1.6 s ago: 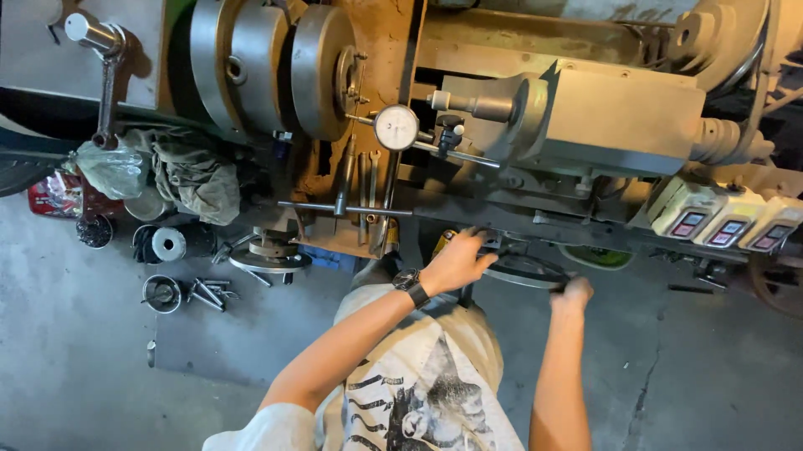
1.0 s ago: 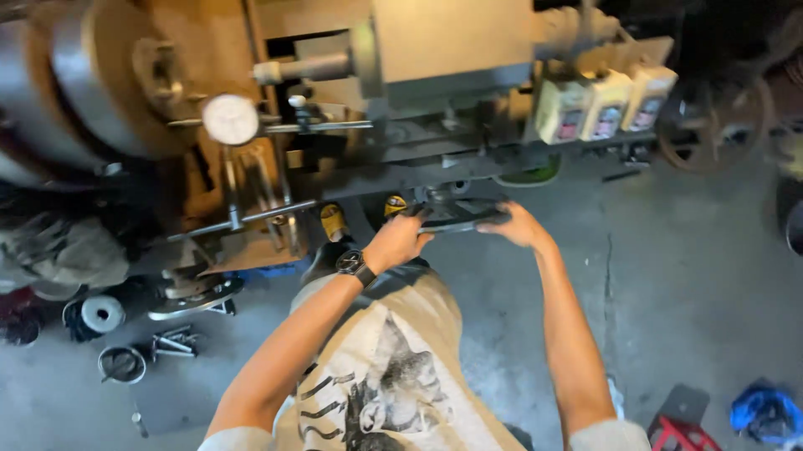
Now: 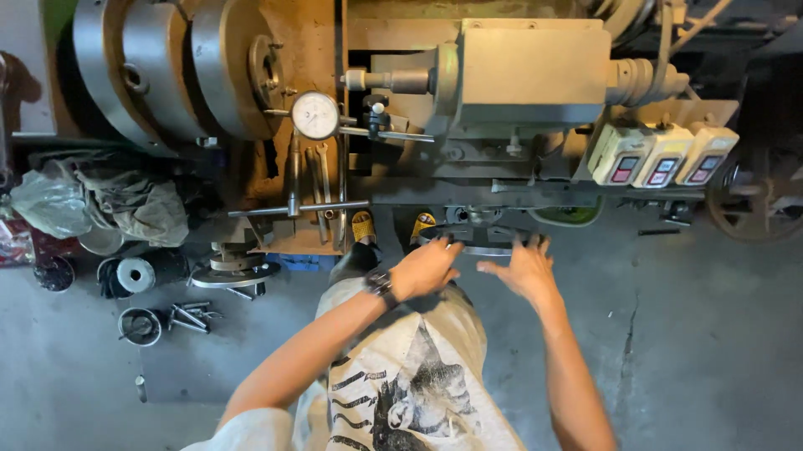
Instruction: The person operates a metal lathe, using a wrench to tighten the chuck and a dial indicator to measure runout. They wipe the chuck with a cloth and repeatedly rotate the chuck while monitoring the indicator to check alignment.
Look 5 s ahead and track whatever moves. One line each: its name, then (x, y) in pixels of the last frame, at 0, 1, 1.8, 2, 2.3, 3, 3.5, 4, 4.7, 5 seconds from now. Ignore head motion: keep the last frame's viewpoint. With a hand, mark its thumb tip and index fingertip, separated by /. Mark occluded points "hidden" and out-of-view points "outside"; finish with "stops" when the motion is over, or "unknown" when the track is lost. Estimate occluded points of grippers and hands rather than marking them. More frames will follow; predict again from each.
T-handle chuck wrench: (294, 198) (297, 244) (273, 299) (280, 266) (269, 231) (285, 243) (358, 231) (396, 178) (394, 162) (399, 161)
round steel lathe chuck: (163, 73) (218, 89) (171, 95) (199, 94) (208, 94) (203, 82) (160, 69) (226, 85) (226, 81) (219, 76)
left hand: (455, 273)/(458, 249) (193, 9)/(175, 15) (148, 20)/outside (183, 14)/outside (190, 20)/(176, 32) (182, 15)/(158, 11) (177, 107)/(124, 71) (200, 20)/(174, 14) (198, 20)/(173, 13) (194, 18)/(168, 10)
right hand: (477, 262)/(509, 231) (317, 258)/(319, 244) (301, 319)/(300, 263) (296, 305)/(299, 285) (283, 272)/(285, 251) (300, 263)/(300, 221) (380, 244)/(390, 233) (411, 172)/(419, 179) (403, 155)/(410, 164) (406, 155)/(412, 164)

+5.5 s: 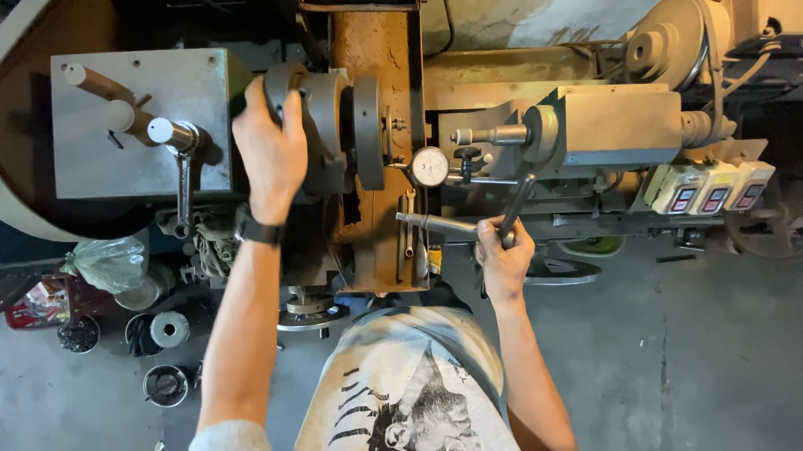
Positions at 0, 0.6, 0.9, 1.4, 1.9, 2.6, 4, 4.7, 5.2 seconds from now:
T-handle chuck wrench: (474, 229) (475, 226) (478, 208) (467, 196) (476, 196) (469, 199) (457, 226) (456, 229) (466, 220)
left hand: (296, 97)/(273, 81) (299, 81)/(264, 64) (299, 77)/(271, 72) (297, 76)/(273, 70) (296, 80)/(273, 77) (303, 78)/(275, 72) (294, 118)/(256, 90) (295, 82)/(271, 61) (303, 152)/(253, 126)
right hand: (483, 223)/(486, 229) (483, 219)/(487, 227) (487, 199)/(491, 207) (476, 188)/(479, 194) (489, 189)/(493, 199) (482, 191)/(486, 204) (467, 214)/(471, 222) (467, 218)/(471, 223) (474, 210)/(479, 218)

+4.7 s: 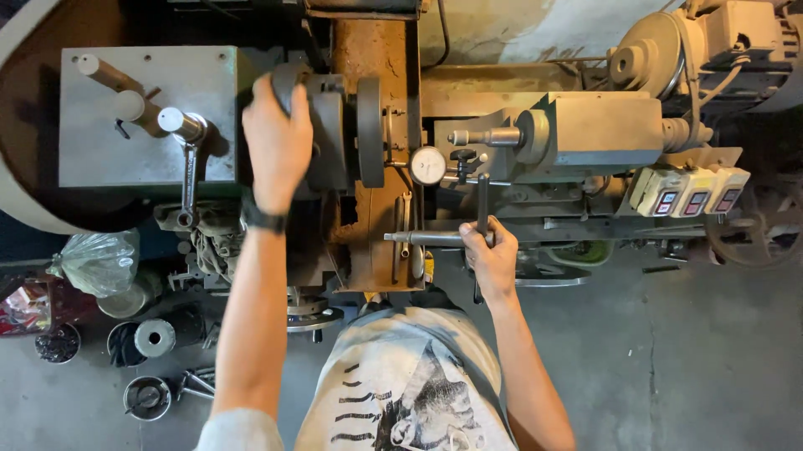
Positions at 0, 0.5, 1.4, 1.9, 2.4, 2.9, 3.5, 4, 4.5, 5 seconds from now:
T-handle chuck wrench: (454, 238) (464, 230) (465, 211) (477, 209) (459, 209) (449, 255) (432, 268) (414, 293) (378, 302) (362, 255)
round steel lathe chuck: (322, 132) (319, 132) (319, 141) (319, 140) (319, 140) (315, 138) (301, 136) (306, 142) (311, 148) (318, 139)
left hand: (302, 90)/(279, 69) (307, 158)/(261, 130) (302, 84)/(272, 82) (302, 83)/(273, 82) (301, 82)/(274, 84) (293, 123)/(260, 98) (284, 81)/(252, 52) (306, 216)/(268, 198) (300, 79)/(267, 58) (298, 75)/(276, 86)
right hand: (466, 228)/(468, 233) (472, 220)/(477, 228) (477, 202)/(481, 210) (485, 199)/(487, 208) (471, 201)/(474, 212) (457, 247)/(463, 255) (439, 262)/(445, 270) (421, 288)/(426, 295) (376, 349)/(376, 325) (351, 298)/(355, 280)

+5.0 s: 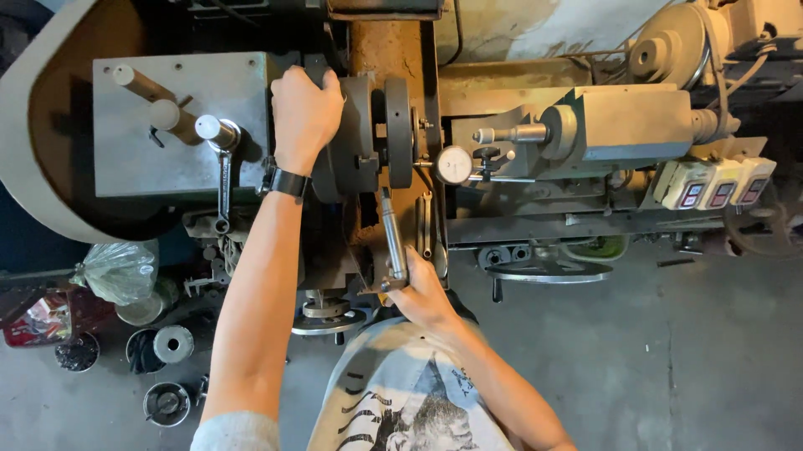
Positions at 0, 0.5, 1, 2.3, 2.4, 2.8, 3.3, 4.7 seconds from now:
T-handle chuck wrench: (394, 246) (381, 234) (380, 234) (376, 232) (376, 234) (374, 233) (426, 277) (530, 220)
round steel lathe chuck: (348, 134) (348, 133) (349, 132) (349, 136) (348, 135) (347, 131) (343, 123) (357, 119)
left hand: (329, 71)/(306, 83) (330, 75)/(303, 72) (330, 73)/(302, 70) (328, 76)/(304, 74) (327, 77)/(304, 77) (328, 77)/(300, 75) (326, 93)/(304, 78) (346, 159)/(299, 133)
right hand: (386, 288)/(389, 270) (363, 267)/(375, 253) (361, 262)/(370, 248) (362, 260)/(370, 256) (359, 256)/(367, 255) (358, 259)/(370, 259) (434, 309)/(417, 270) (539, 212)/(544, 217)

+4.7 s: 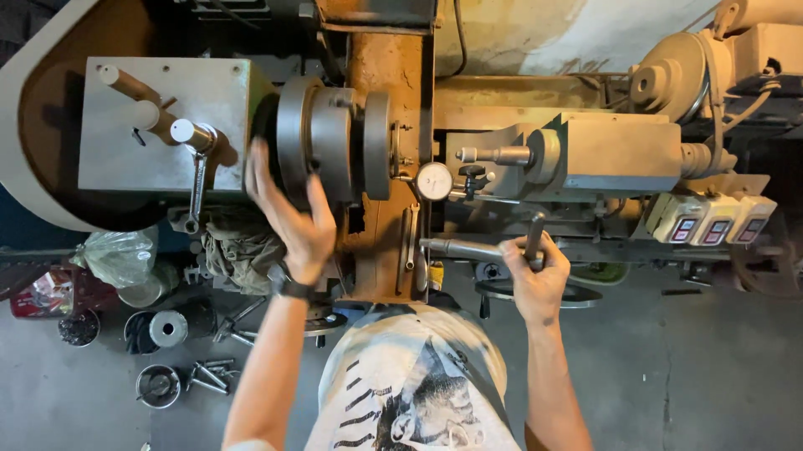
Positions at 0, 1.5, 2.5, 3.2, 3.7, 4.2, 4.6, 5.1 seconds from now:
T-handle chuck wrench: (496, 254) (471, 223) (482, 231) (468, 255) (479, 247) (366, 104) (305, 90) (340, 132)
round steel lathe chuck: (326, 142) (345, 144) (346, 142) (329, 137) (330, 143) (303, 135) stops
left hand: (314, 178)/(263, 153) (322, 93)/(295, 86) (320, 90)/(298, 82) (331, 213)/(291, 192) (331, 134)/(297, 105) (320, 173)/(273, 142) (279, 127)/(263, 71) (290, 144)/(294, 126)
right hand: (505, 247)/(510, 252) (475, 215)/(482, 222) (486, 222)/(493, 233) (472, 249)/(478, 257) (480, 252)/(488, 245) (360, 115)/(380, 104) (320, 125)/(314, 59) (406, 91)/(422, 113)

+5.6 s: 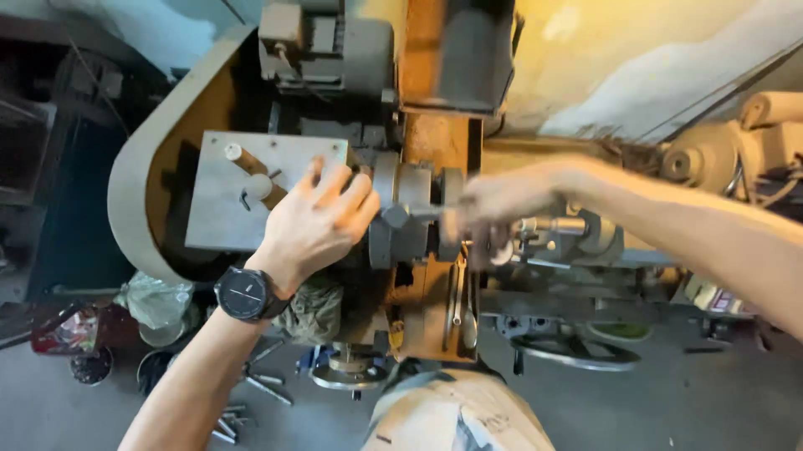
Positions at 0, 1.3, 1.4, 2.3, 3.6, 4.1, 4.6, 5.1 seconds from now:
T-handle chuck wrench: (398, 215) (493, 333) (488, 335) (464, 343) (436, 316) (418, 291) (413, 287) (413, 283)
round steel lathe chuck: (409, 213) (387, 184) (390, 183) (391, 197) (402, 189) stops
left hand: (355, 207)/(359, 191) (392, 129)/(369, 127) (386, 132)/(364, 134) (388, 149)/(364, 121) (395, 140)/(374, 147) (396, 151)/(383, 148) stops
right hand: (549, 81)/(512, 112) (500, 338)/(494, 326) (492, 340)/(485, 330) (466, 347)/(460, 337) (425, 355)/(429, 337) (397, 318)/(411, 304) (390, 318)/(405, 307) (387, 308)/(399, 299)

